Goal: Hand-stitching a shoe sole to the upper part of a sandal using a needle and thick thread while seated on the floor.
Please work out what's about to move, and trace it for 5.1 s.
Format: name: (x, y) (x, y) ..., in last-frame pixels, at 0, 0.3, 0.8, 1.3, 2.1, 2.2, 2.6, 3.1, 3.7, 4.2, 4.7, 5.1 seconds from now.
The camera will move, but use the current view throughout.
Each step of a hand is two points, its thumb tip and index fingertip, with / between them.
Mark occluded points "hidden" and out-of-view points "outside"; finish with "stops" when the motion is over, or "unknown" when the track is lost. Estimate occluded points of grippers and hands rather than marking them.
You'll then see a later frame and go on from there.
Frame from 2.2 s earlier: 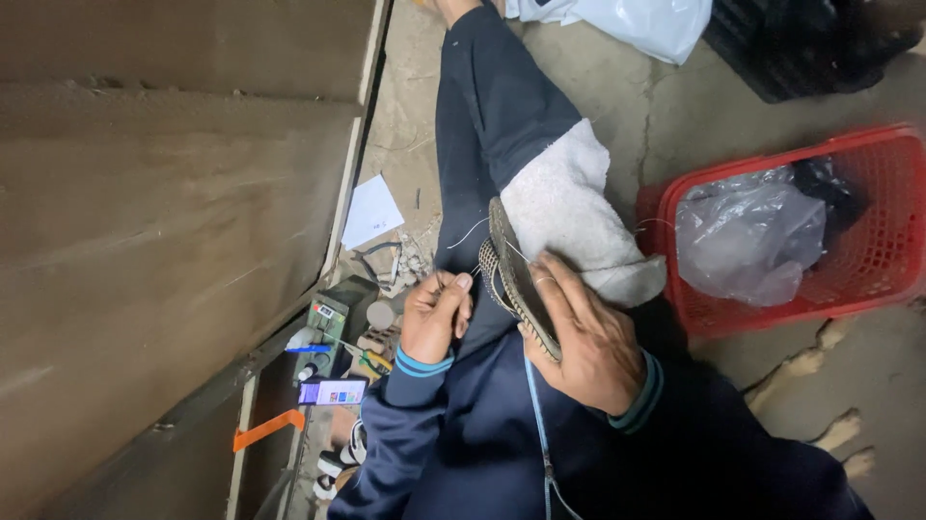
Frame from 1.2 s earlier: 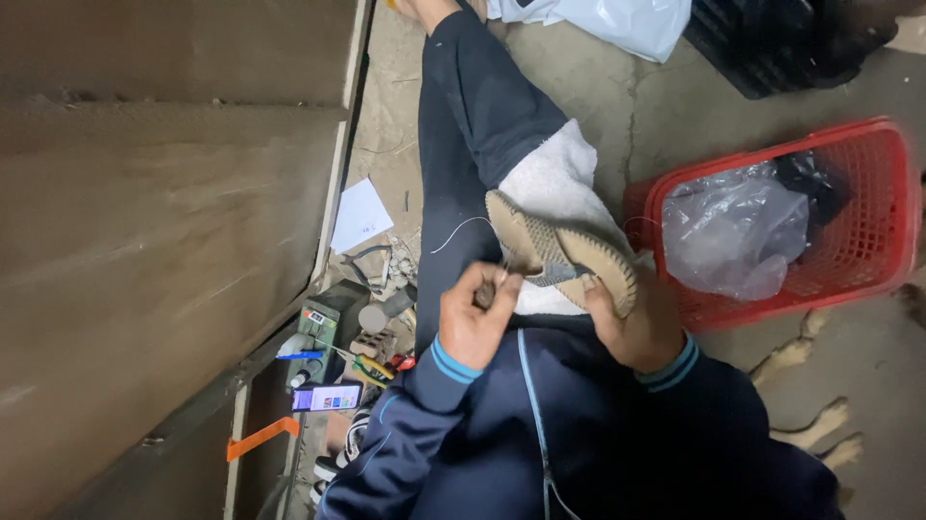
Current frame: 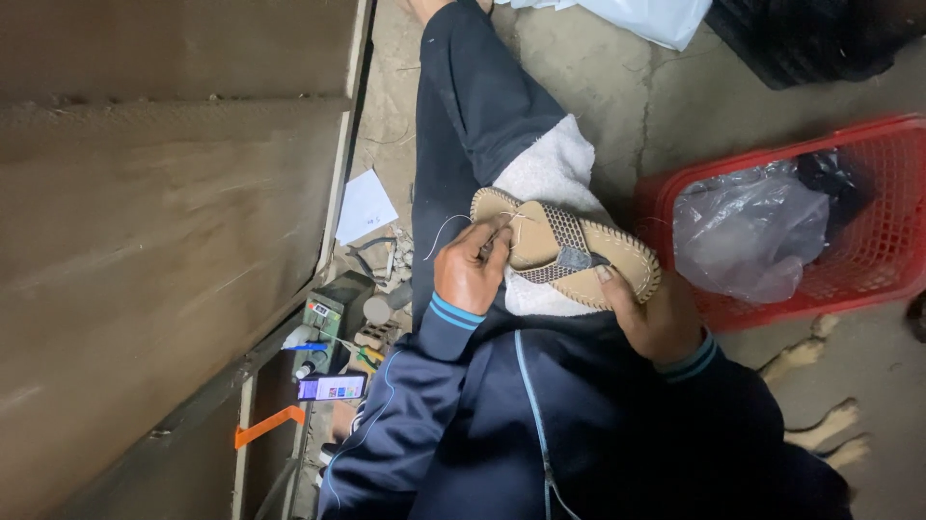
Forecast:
tan flip-flop sandal: (564, 251) (565, 253) (517, 279) (483, 292) (486, 290) (491, 289) (512, 278) (547, 270) (552, 268) (594, 252) stops
wooden-handled stitching awl: (488, 246) (490, 244) (419, 292) (401, 303) (438, 276) (443, 275) (463, 270) (484, 263) (488, 262) (444, 272) (521, 255) (551, 241)
thick white thread: (485, 218) (487, 218) (454, 267) (557, 238) (540, 248) (513, 252) (520, 252) hidden hidden (514, 239) (490, 236) (490, 236)
left hand: (505, 228)/(507, 224) (511, 235)/(510, 235) (408, 313)/(415, 314) (401, 282)/(405, 289) (454, 263)/(465, 281) (456, 263)/(465, 281) (481, 259)/(486, 271) (506, 252)/(509, 263) (512, 250)/(516, 262) (472, 269)/(474, 263) (515, 278)/(522, 255) (532, 274)/(546, 259)
right hand: (589, 269)/(603, 257) (603, 280)/(617, 270) (520, 325)/(539, 292) (774, 216)/(755, 242) (535, 263)/(537, 307) (560, 255)/(567, 304) (514, 375)/(529, 248) (560, 325)/(585, 285) (569, 305)/(595, 304) (656, 270)/(666, 251) (651, 253)/(646, 228) (620, 258)/(628, 244)

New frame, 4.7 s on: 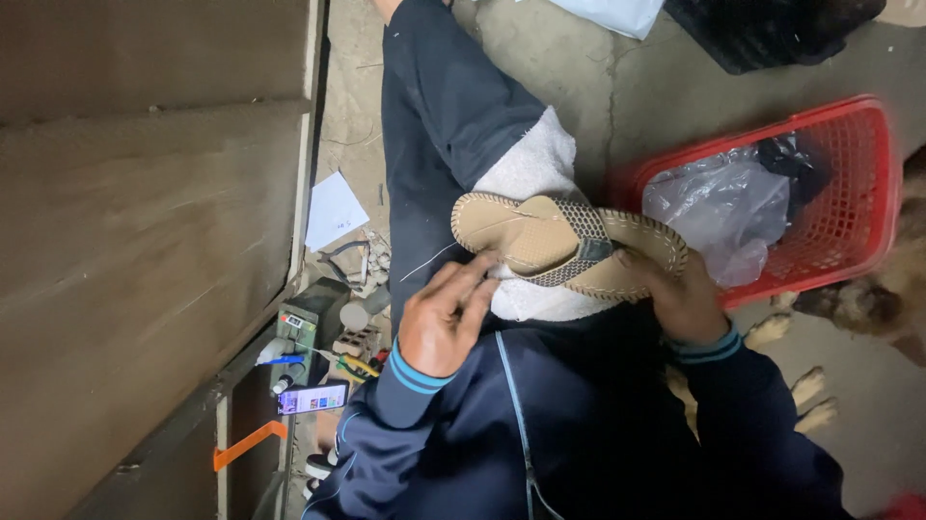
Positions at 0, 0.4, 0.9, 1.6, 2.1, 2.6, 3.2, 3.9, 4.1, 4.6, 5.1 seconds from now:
tan flip-flop sandal: (569, 247) (567, 248) (564, 247) (555, 249) (481, 302) (484, 307) (496, 297) (500, 291) (499, 291) stops
wooden-handled stitching awl: (493, 260) (522, 243) (519, 235) (504, 238) hidden hidden hidden hidden hidden hidden (505, 214)
thick white thread: (460, 243) (460, 243) (460, 243) hidden hidden (489, 308) (492, 298) (499, 286) stops
left hand: (489, 284)/(495, 260) (505, 279)/(519, 261) (496, 275)/(516, 254) (489, 266)/(503, 257) (437, 299)/(448, 270) (440, 292)/(452, 269) (456, 273)/(470, 262) (467, 267)/(481, 253) (473, 270)/(482, 260) (472, 267)/(482, 274) (483, 260)/(488, 249)
right hand: (623, 249)/(617, 223) (593, 254)/(600, 240) (603, 268)/(617, 247) (576, 278)/(580, 228) (492, 342)/(487, 279) (514, 330)/(479, 279) (515, 303)/(485, 266) (526, 295)/(492, 259) (528, 298)/(491, 258) (527, 299)/(487, 259) (519, 299)/(482, 263)

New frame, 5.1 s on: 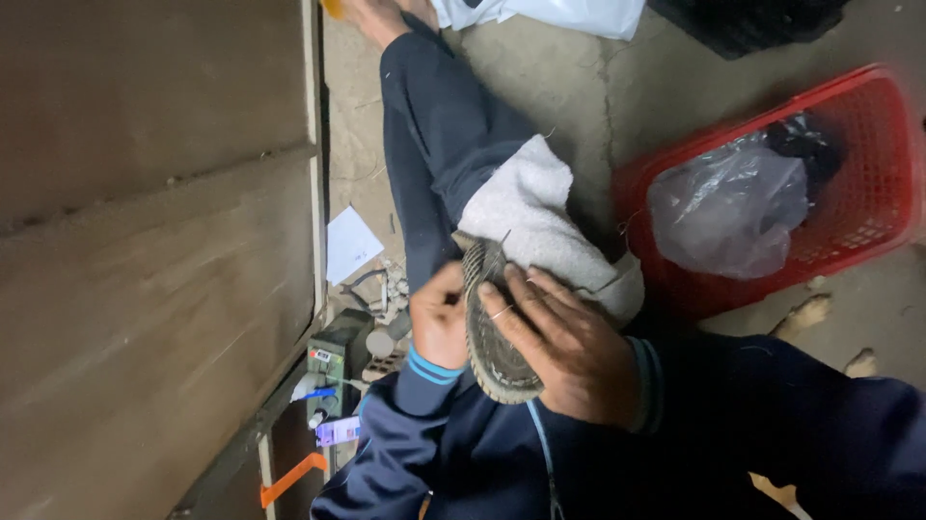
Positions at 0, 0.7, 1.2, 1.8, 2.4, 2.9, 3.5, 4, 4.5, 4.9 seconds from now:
tan flip-flop sandal: (498, 319) (468, 337) (472, 326) (480, 319) (481, 304) (468, 318) (464, 320) (458, 320) (468, 316) (455, 321)
wooden-handled stitching awl: (505, 237) hidden hidden (484, 267) (484, 246) (478, 259) hidden hidden hidden (396, 303)
thick white thread: (501, 312) (486, 284) (474, 277) (493, 308) (493, 258) (490, 257) (468, 272) stops
left hand: (488, 283)/(493, 272) (462, 316)/(459, 303) (445, 287)/(460, 283) (449, 302)/(454, 265) (456, 273)/(449, 245) (440, 284)/(449, 264) (437, 283)/(431, 300) (434, 279)/(436, 298) (433, 285)/(434, 298) (406, 310)/(383, 327)
right hand: (523, 322)/(484, 290) (599, 222)/(603, 198) (470, 269)/(480, 265) (509, 292)/(497, 289) (512, 257)/(492, 229) (507, 251)/(486, 221) (486, 279)/(459, 250) (480, 282)/(453, 255) (482, 275)/(452, 244) (481, 286)/(463, 249)

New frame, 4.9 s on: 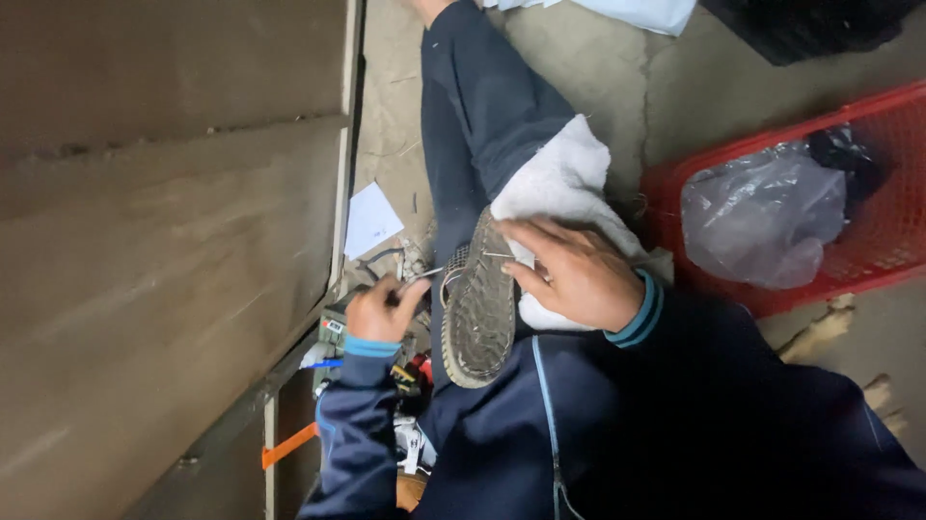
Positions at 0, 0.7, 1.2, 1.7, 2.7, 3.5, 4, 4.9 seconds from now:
tan flip-flop sandal: (479, 298) (534, 275) (569, 245) (572, 235) (533, 274) (567, 250) (536, 276) (485, 285)
wooden-handled stitching awl: (415, 280) (481, 281) (444, 275) (444, 284) (472, 303) (452, 298) (440, 294) hidden
thick white thread: (492, 256) (488, 245) (485, 238) (486, 226) (472, 266) (508, 226) (469, 260) (463, 234)
left hand: (425, 288)/(400, 303) (515, 274)/(493, 279) (468, 262)/(463, 271) (450, 247)/(456, 252) (493, 299)/(487, 325) (503, 233)/(502, 231) (439, 290)/(446, 300) (453, 279)/(449, 255)
right hand: (508, 265)/(493, 226) (588, 340)/(594, 303) (590, 266)/(583, 234) (603, 251)/(597, 206) (531, 301)/(533, 264) (578, 259)/(586, 265) (544, 318)/(565, 274) (497, 268)/(497, 248)

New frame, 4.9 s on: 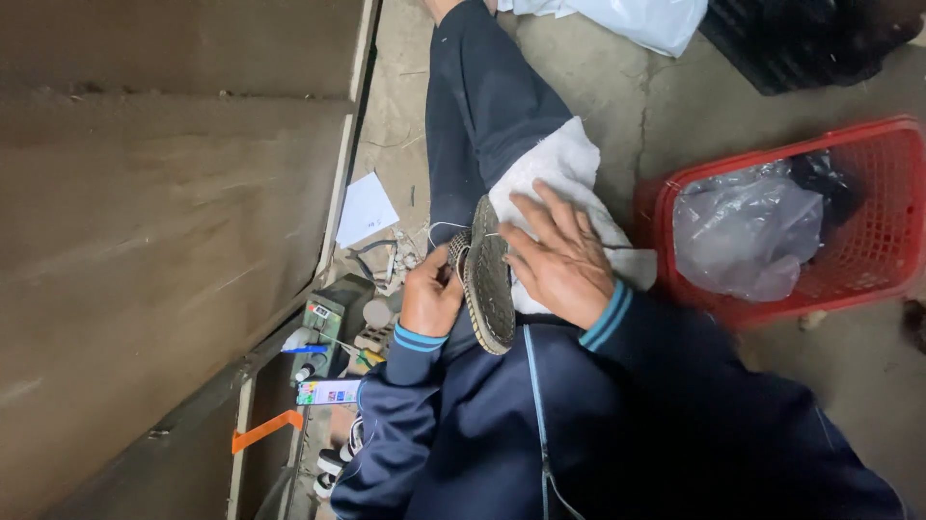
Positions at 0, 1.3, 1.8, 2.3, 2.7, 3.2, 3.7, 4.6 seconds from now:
tan flip-flop sandal: (485, 274) (511, 269) (486, 275) (433, 305) (411, 311) (408, 302) (432, 280) (473, 314)
wooden-handled stitching awl: hidden hidden hidden (379, 272) (350, 297) (348, 266) (365, 244) (395, 291)
thick white thread: (463, 228) (549, 295) (557, 245) (485, 236) stops
white towel: (557, 188) (557, 188) (557, 188) (566, 249) (593, 297) (579, 243) (580, 188) (592, 212)
left hand: (454, 266)/(452, 242) (476, 268)/(475, 282) (452, 270)/(467, 268) (405, 292)/(419, 288) (381, 296)/(397, 289) (383, 282)/(392, 289) (403, 260)/(416, 267) (452, 292)/(456, 296)
right hand: (505, 251)/(506, 232) (532, 347)/(534, 288) (634, 270)/(636, 251) (586, 304)/(593, 299) (578, 334)/(577, 306) (547, 166)/(556, 160) (599, 255)/(609, 223) (531, 324)/(533, 312)

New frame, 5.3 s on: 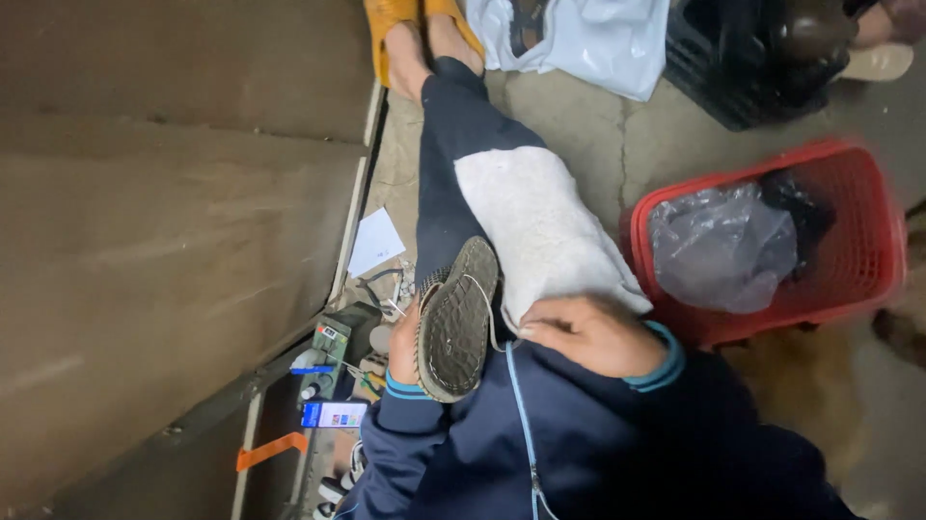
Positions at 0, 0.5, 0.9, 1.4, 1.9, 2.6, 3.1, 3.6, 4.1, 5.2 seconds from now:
tan flip-flop sandal: (456, 318) (462, 286) (495, 270) (547, 239) (552, 234) (560, 238) (562, 235) (560, 233) (560, 231) (476, 275)
wooden-handled stitching awl: (398, 281) (406, 280) (474, 308) (458, 304) (415, 271) (515, 219) (522, 217) (522, 221) (519, 223) hidden
thick white thread: (485, 300) (485, 300) (477, 282) (466, 259) (456, 236) (465, 221) (465, 221) (465, 221) (465, 221) (476, 293)
white towel: (547, 234) (518, 200) stops
left hand: (412, 293)/(428, 275) (433, 267)/(448, 245) (464, 255)/(465, 246) (463, 248)/(475, 243) (429, 260)/(417, 252) (503, 249)/(511, 227) (504, 249)/(516, 234) (499, 258)/(519, 237) (496, 257)/(514, 241) (454, 275)/(457, 285)
right hand: (521, 322)/(520, 331) (489, 248)/(489, 230) (561, 230)/(538, 225) (585, 237)/(578, 221) (589, 211)/(574, 212) (618, 220)/(601, 222) (617, 222)/(600, 216) (604, 220)/(589, 219) (608, 211)/(593, 217) (494, 289)/(473, 246)

